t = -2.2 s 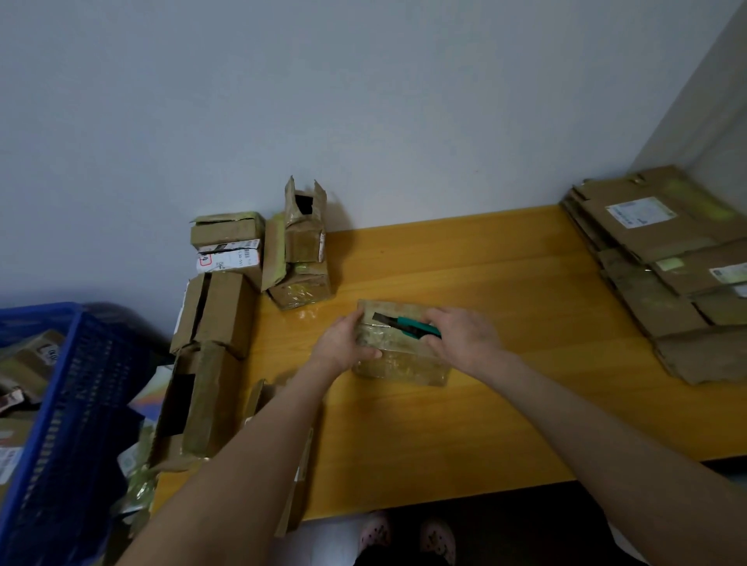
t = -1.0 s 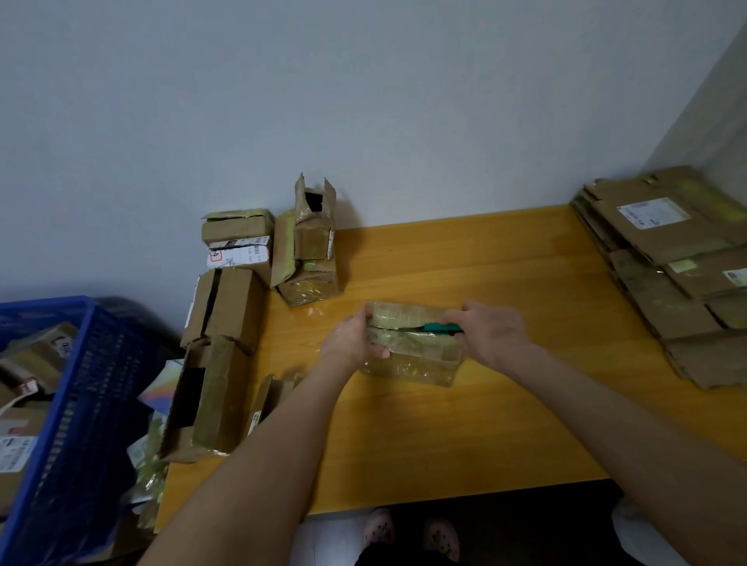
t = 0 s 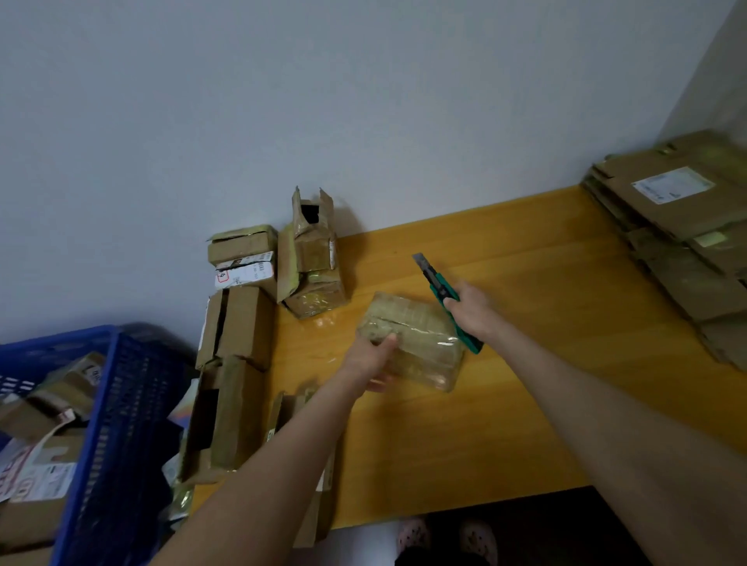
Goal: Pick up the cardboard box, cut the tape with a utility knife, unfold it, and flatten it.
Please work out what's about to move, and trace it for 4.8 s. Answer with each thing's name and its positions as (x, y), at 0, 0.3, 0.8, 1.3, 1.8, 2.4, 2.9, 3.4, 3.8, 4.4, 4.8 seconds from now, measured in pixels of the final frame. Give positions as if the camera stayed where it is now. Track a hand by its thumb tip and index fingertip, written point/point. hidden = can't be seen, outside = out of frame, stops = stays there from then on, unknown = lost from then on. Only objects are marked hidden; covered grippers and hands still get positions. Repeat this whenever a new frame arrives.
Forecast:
tape-covered cardboard box with white label: (411, 341) (402, 326) (389, 331) (392, 334) (393, 334) (389, 333) (414, 347) (421, 361) (424, 361) (423, 361) (425, 346)
green utility knife: (448, 302) (440, 344) (477, 346) (475, 332) (476, 350) (494, 360) (494, 367) (504, 363) stops
left hand: (394, 335)/(386, 343) (423, 349)/(375, 310) (377, 358)/(382, 289) (407, 350)/(394, 289) (405, 347)/(395, 289) (409, 349)/(395, 290) (426, 335)/(390, 314) (418, 341)/(391, 339) (428, 344)/(380, 312) (400, 338)/(397, 343) (393, 325)/(395, 336)
right hand: (447, 297)/(448, 296) (441, 339)/(435, 340) (473, 332)/(475, 322) (475, 332)/(472, 314) (466, 341)/(462, 321) (484, 355)/(474, 336) (491, 367)/(494, 347) (429, 345)/(441, 338) (430, 357)/(443, 369) (433, 358)/(447, 367) (414, 341)/(469, 310)

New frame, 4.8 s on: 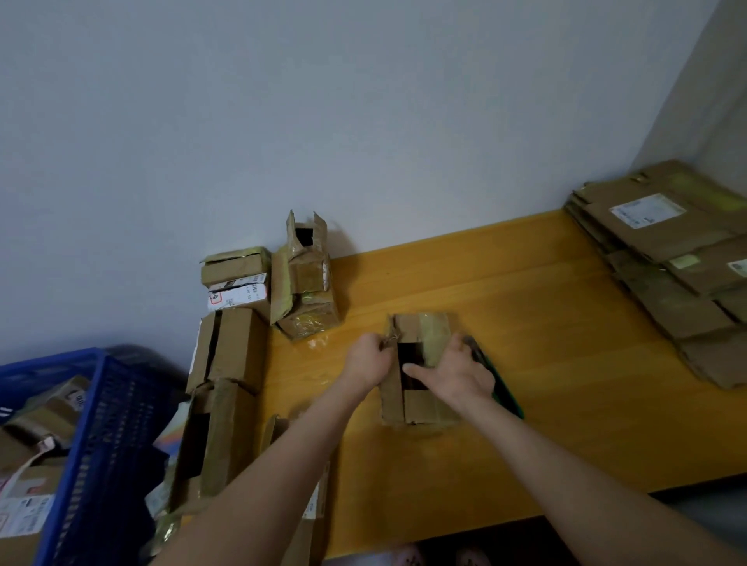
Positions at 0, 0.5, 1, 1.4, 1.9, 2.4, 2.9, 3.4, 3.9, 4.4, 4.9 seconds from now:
tape-covered cardboard box with white label: (418, 368) (413, 326) (415, 329) (402, 337) (389, 307) (419, 293) (389, 309) (398, 311) (416, 316) (409, 307) (414, 266)
left hand: (386, 347)/(388, 357) (366, 294)/(374, 305) (387, 279)/(378, 306) (392, 273)/(391, 290) (381, 312)/(329, 300) (333, 266)/(353, 294) (361, 319)/(347, 283) (342, 287)/(350, 280) (401, 334)/(362, 261) (391, 322)/(347, 296) (330, 248)/(346, 255)
right hand: (407, 362)/(460, 331) (446, 309)/(442, 335) (454, 307)/(468, 238) (446, 282)/(464, 304) (452, 286)/(458, 312) (478, 300)/(471, 305) (450, 306)/(444, 302) (464, 300)/(454, 281) (425, 323)/(456, 336) (472, 297)/(463, 304) (515, 242)/(469, 255)

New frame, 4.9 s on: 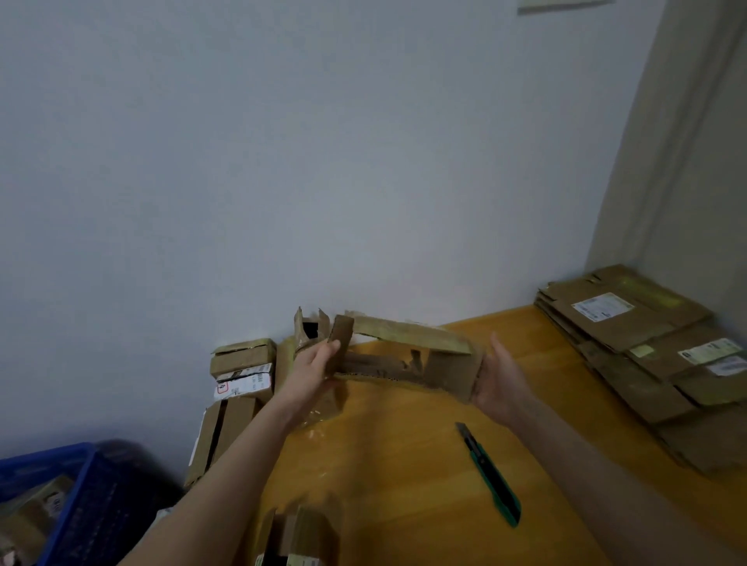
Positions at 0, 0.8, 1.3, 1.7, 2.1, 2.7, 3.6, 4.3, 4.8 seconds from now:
tape-covered cardboard box with white label: (406, 356) (393, 355) (409, 413) (399, 441) (417, 444) (409, 440) (412, 470) (409, 482) (411, 466)
left hand: (338, 341)/(351, 347) (332, 312)/(360, 316) (360, 409)/(344, 398) (356, 441)/(341, 438) (371, 460)/(349, 445) (404, 460)/(396, 434) (406, 490)/(388, 462) (387, 486)/(360, 454) (363, 430)/(365, 443)
right hand: (487, 335)/(451, 346) (436, 375)/(430, 389) (448, 402)/(481, 380) (414, 458)/(429, 415) (415, 478)/(426, 432) (411, 443)/(413, 420) (412, 488)/(415, 460) (433, 484)/(428, 451) (447, 490)/(465, 461)

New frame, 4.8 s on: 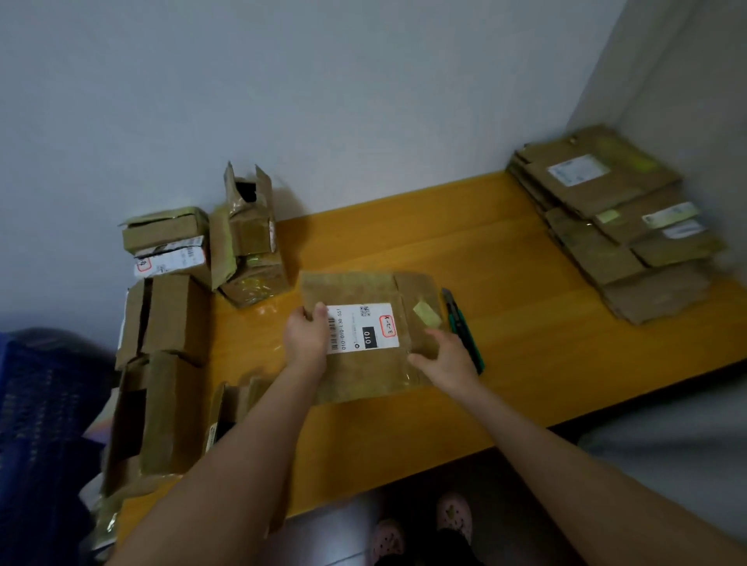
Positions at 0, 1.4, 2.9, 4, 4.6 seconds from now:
tape-covered cardboard box with white label: (371, 334) (731, 187) hidden (612, 211) (612, 211)
oblong cardboard box with yellowish label: (239, 422) hidden (255, 457) (336, 309) (346, 335)
left hand: (318, 302)/(320, 315) (642, 226)/(628, 217) (231, 375)/(206, 387) (319, 267)/(325, 253) (363, 333)/(323, 288)
right hand: (406, 353)/(425, 326) (671, 229)/(687, 194) (272, 368)/(295, 375) (366, 285)/(378, 273) (382, 330)/(392, 315)

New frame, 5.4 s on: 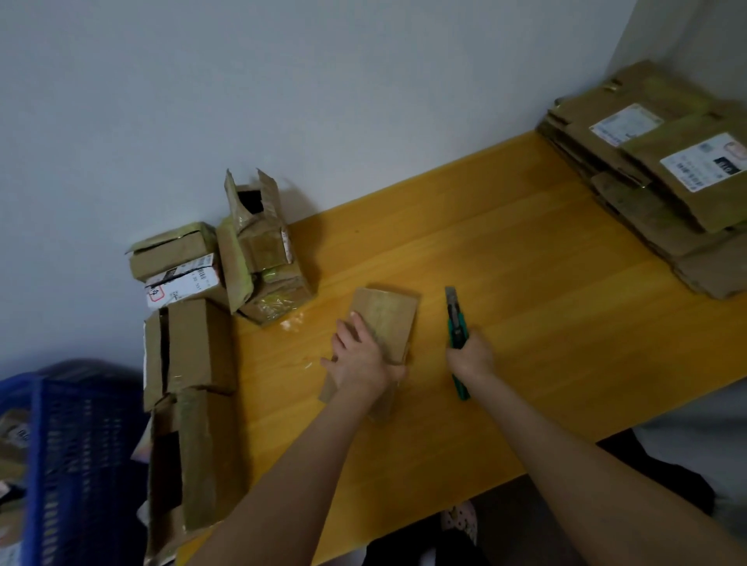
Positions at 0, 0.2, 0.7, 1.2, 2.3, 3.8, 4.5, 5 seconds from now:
green utility knife: (458, 342) (449, 327) (423, 359) (425, 347) (429, 370) (383, 311) (379, 348) (356, 354)
oblong cardboard box with yellowish label: (371, 350) (353, 343) (333, 352) (335, 351) (336, 351) (330, 375) (341, 363) (346, 364)
left hand: (411, 366)/(353, 309) (372, 378)/(360, 300) (358, 385)/(338, 308) (356, 388)/(338, 310) (356, 385)/(340, 310) (334, 356)/(317, 321) (321, 391)/(307, 336) (314, 391)/(294, 344)
right hand: (450, 348)/(466, 336) (441, 318)/(445, 324) (408, 346)/(418, 327) (420, 352)/(419, 324) (427, 380)/(428, 345) (377, 332)/(386, 316) (372, 345)/(374, 331) (361, 354)/(346, 335)

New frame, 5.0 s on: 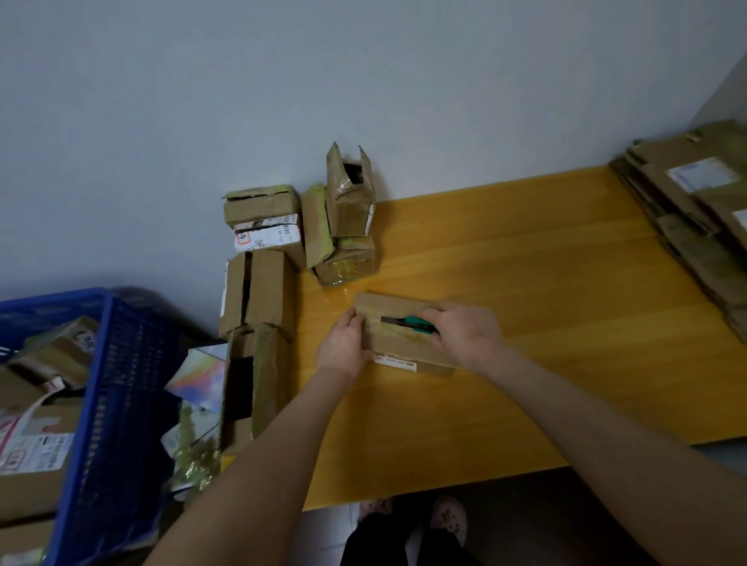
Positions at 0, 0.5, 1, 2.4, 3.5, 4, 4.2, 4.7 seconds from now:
green utility knife: (420, 324) (417, 325) (419, 324) (442, 329) (435, 292) (464, 338) (475, 343) (487, 346)
left hand: (371, 351)/(360, 307) (371, 352)/(362, 308) (370, 351)/(362, 309) (371, 353)/(363, 328) (388, 325)/(371, 335) (419, 367)/(388, 294) (383, 364)/(397, 291) (409, 368)/(406, 294)
right hand: (429, 323)/(415, 306) (428, 321)/(420, 310) (424, 323)/(414, 305) (466, 328)/(439, 314) (438, 291)/(445, 291) (463, 332)/(463, 333) (472, 335)/(477, 324) (489, 353)/(491, 335)

